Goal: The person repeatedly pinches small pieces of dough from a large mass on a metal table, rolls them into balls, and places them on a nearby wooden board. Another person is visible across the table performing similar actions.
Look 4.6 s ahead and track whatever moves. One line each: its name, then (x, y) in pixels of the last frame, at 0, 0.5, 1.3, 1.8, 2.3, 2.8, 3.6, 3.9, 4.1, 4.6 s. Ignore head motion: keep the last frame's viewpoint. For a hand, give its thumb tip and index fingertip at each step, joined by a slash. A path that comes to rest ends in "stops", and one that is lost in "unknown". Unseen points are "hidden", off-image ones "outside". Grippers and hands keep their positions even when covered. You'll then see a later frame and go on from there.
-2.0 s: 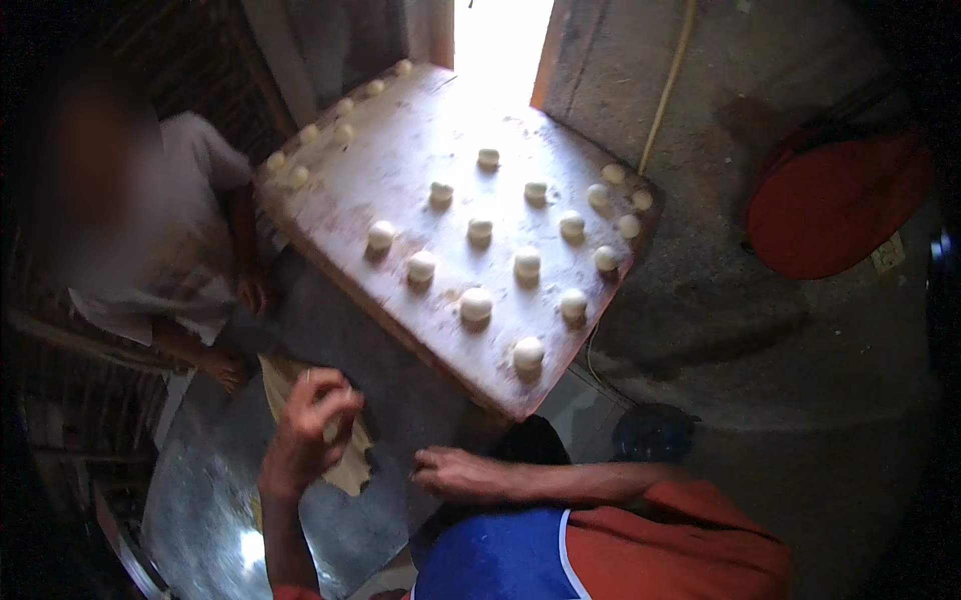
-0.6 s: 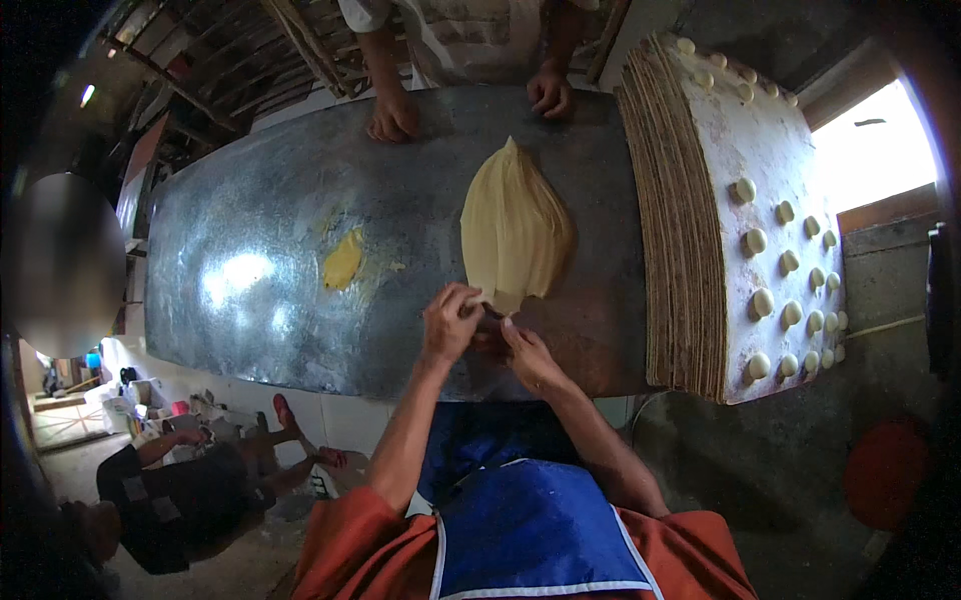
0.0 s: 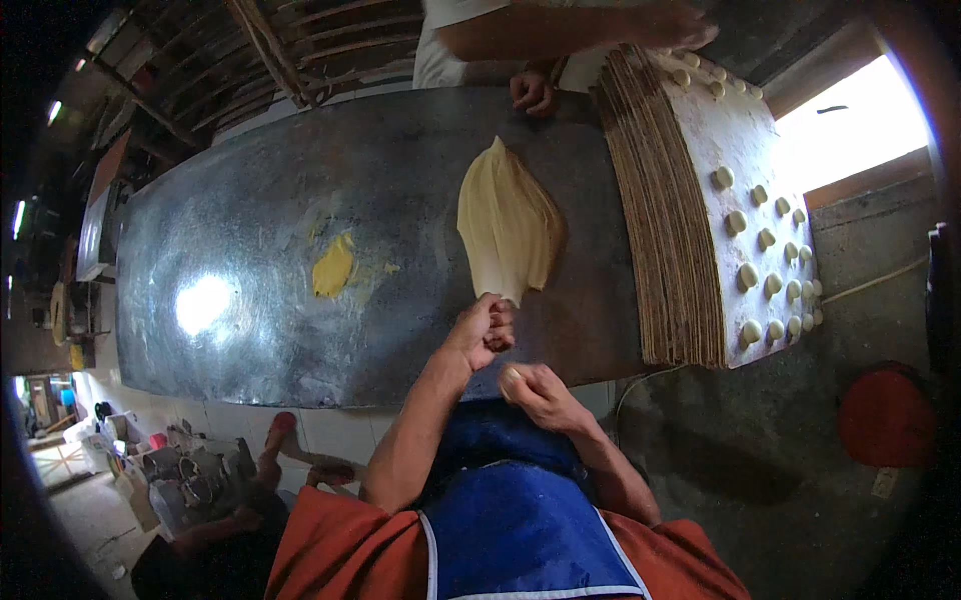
small dough ball: hidden (519, 384) (425, 325) (430, 333) (436, 340) (434, 340) (430, 340) (819, 213) (849, 215) (809, 223)
small dough ball: (510, 375) hidden hidden hidden (571, 347) hidden hidden (755, 289) (888, 263) (814, 257)
left hand: (498, 298)/(504, 305) (502, 382)/(495, 383) (436, 310)/(425, 309) (453, 319)/(440, 312) (455, 317)/(442, 314) (424, 308)/(419, 303) (435, 350)/(452, 336) (803, 215)/(837, 196) (844, 221)/(858, 210) (792, 185)/(811, 161)
right hand: (496, 378)/(495, 374) (442, 316)/(437, 329) (552, 316)/(563, 308) (547, 311)/(563, 304) (549, 330)/(560, 320) (559, 310)/(570, 301) (565, 343)/(567, 332) (780, 303)/(796, 291) (877, 265)/(905, 277) (813, 333)/(826, 324)

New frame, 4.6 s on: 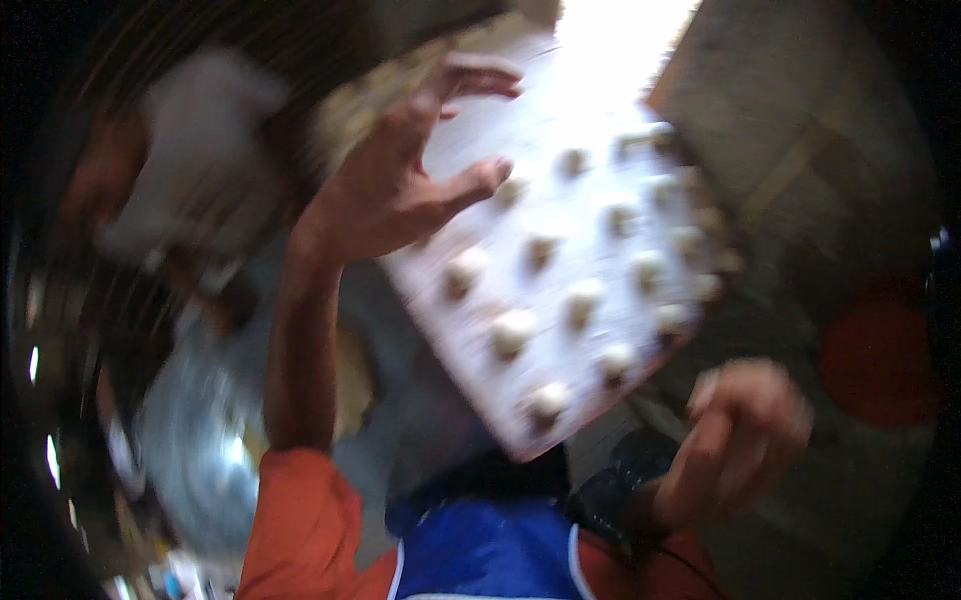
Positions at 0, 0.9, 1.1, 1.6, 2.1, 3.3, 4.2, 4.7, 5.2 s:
large dough mass: (351, 382) (327, 367) (324, 369) (325, 356) (332, 364) stops
small dough ball: hidden hidden hidden hidden hidden (338, 469) (329, 472) (324, 473) (317, 246)
small dough ball: hidden (415, 421) (412, 411) hidden hidden (459, 420) hidden hidden (406, 374)
left hand: (491, 170)/(507, 93) (392, 428)/(425, 424) (366, 405)/(398, 414) (386, 421)/(394, 411) (342, 478)/(335, 469) (340, 449)/(331, 451) (329, 446)/(322, 448) (328, 473)/(320, 467) (321, 265)/(295, 222)
right hand: (648, 383)/(677, 354) (383, 413)/(391, 427) (387, 419)/(401, 430) (325, 431)/(340, 438) (430, 440)/(432, 426) (426, 420)/(428, 412) (424, 403)/(420, 393) (437, 420)/(438, 412) (407, 393)/(378, 368)

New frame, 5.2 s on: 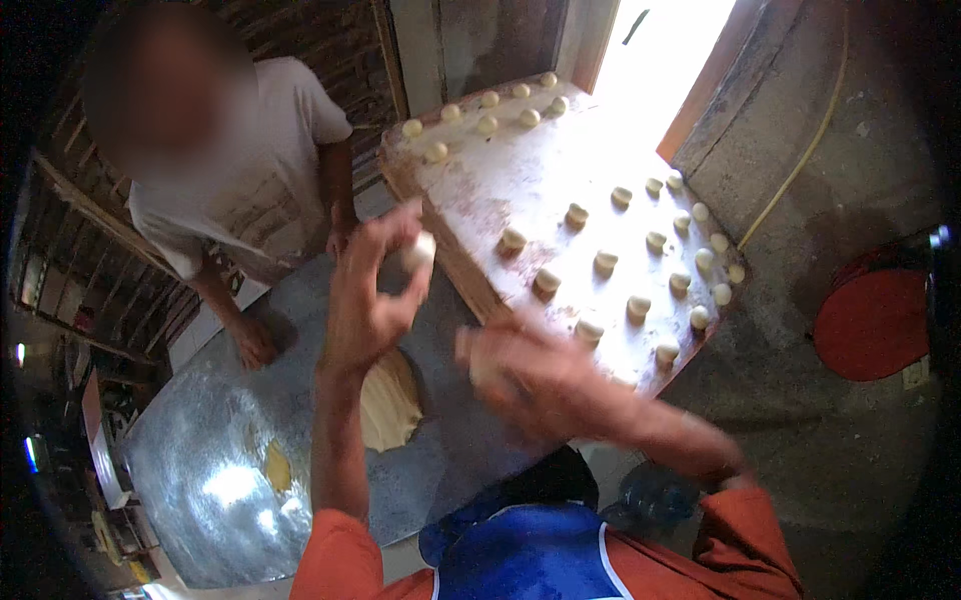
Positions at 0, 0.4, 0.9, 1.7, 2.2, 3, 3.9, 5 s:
large dough mass: (389, 399) (389, 399) (389, 399) (373, 377) (365, 386) stops
small dough ball: (419, 249) (473, 186) stops
small dough ball: (485, 375) (527, 169) stops
small dough ball: hidden hidden hidden hidden (392, 461) hidden (372, 500) (379, 504)
small dough ball: hidden hidden hidden (400, 450) (333, 468) hidden (491, 431) (400, 494)
left hand: (417, 268)/(408, 222) (459, 225)/(435, 157) (370, 454)/(354, 441) (386, 416)/(396, 421) (404, 465)/(401, 468) (382, 460)/(367, 464) (383, 480)/(374, 483) (378, 501)/(373, 494)
right hand: (498, 386)/(479, 359) (528, 182)/(557, 104) (466, 476)/(457, 455) (396, 460)/(406, 461) (331, 475)/(324, 473) (436, 443)/(438, 412) (468, 441)/(467, 428) (405, 507)/(401, 488)

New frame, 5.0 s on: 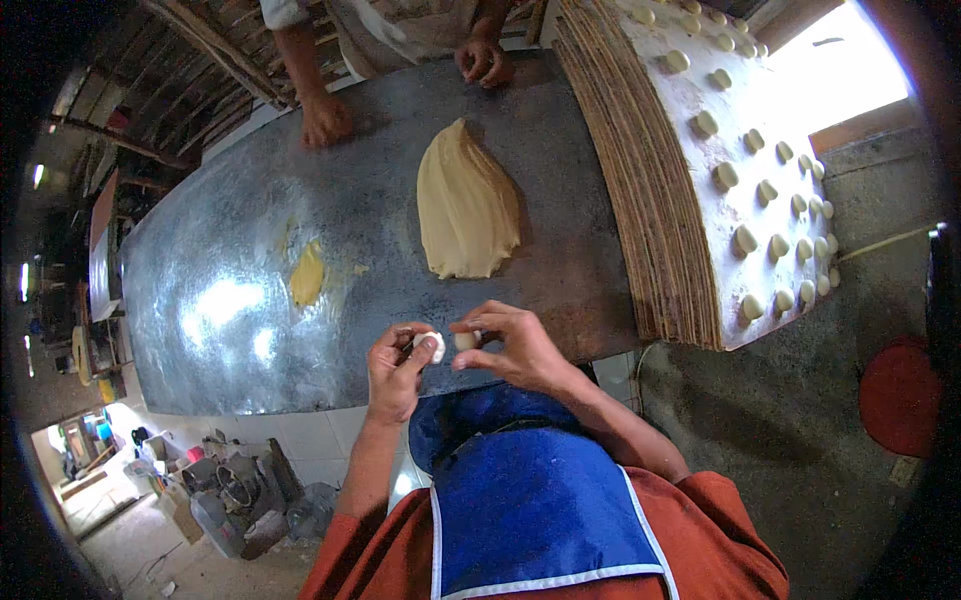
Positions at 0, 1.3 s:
small dough ball: (429, 346) (421, 325)
small dough ball: (466, 340) (553, 317)
left hand: (430, 342)/(426, 332) (427, 309)/(417, 308)
right hand: (467, 358)/(467, 333) (536, 307)/(543, 292)

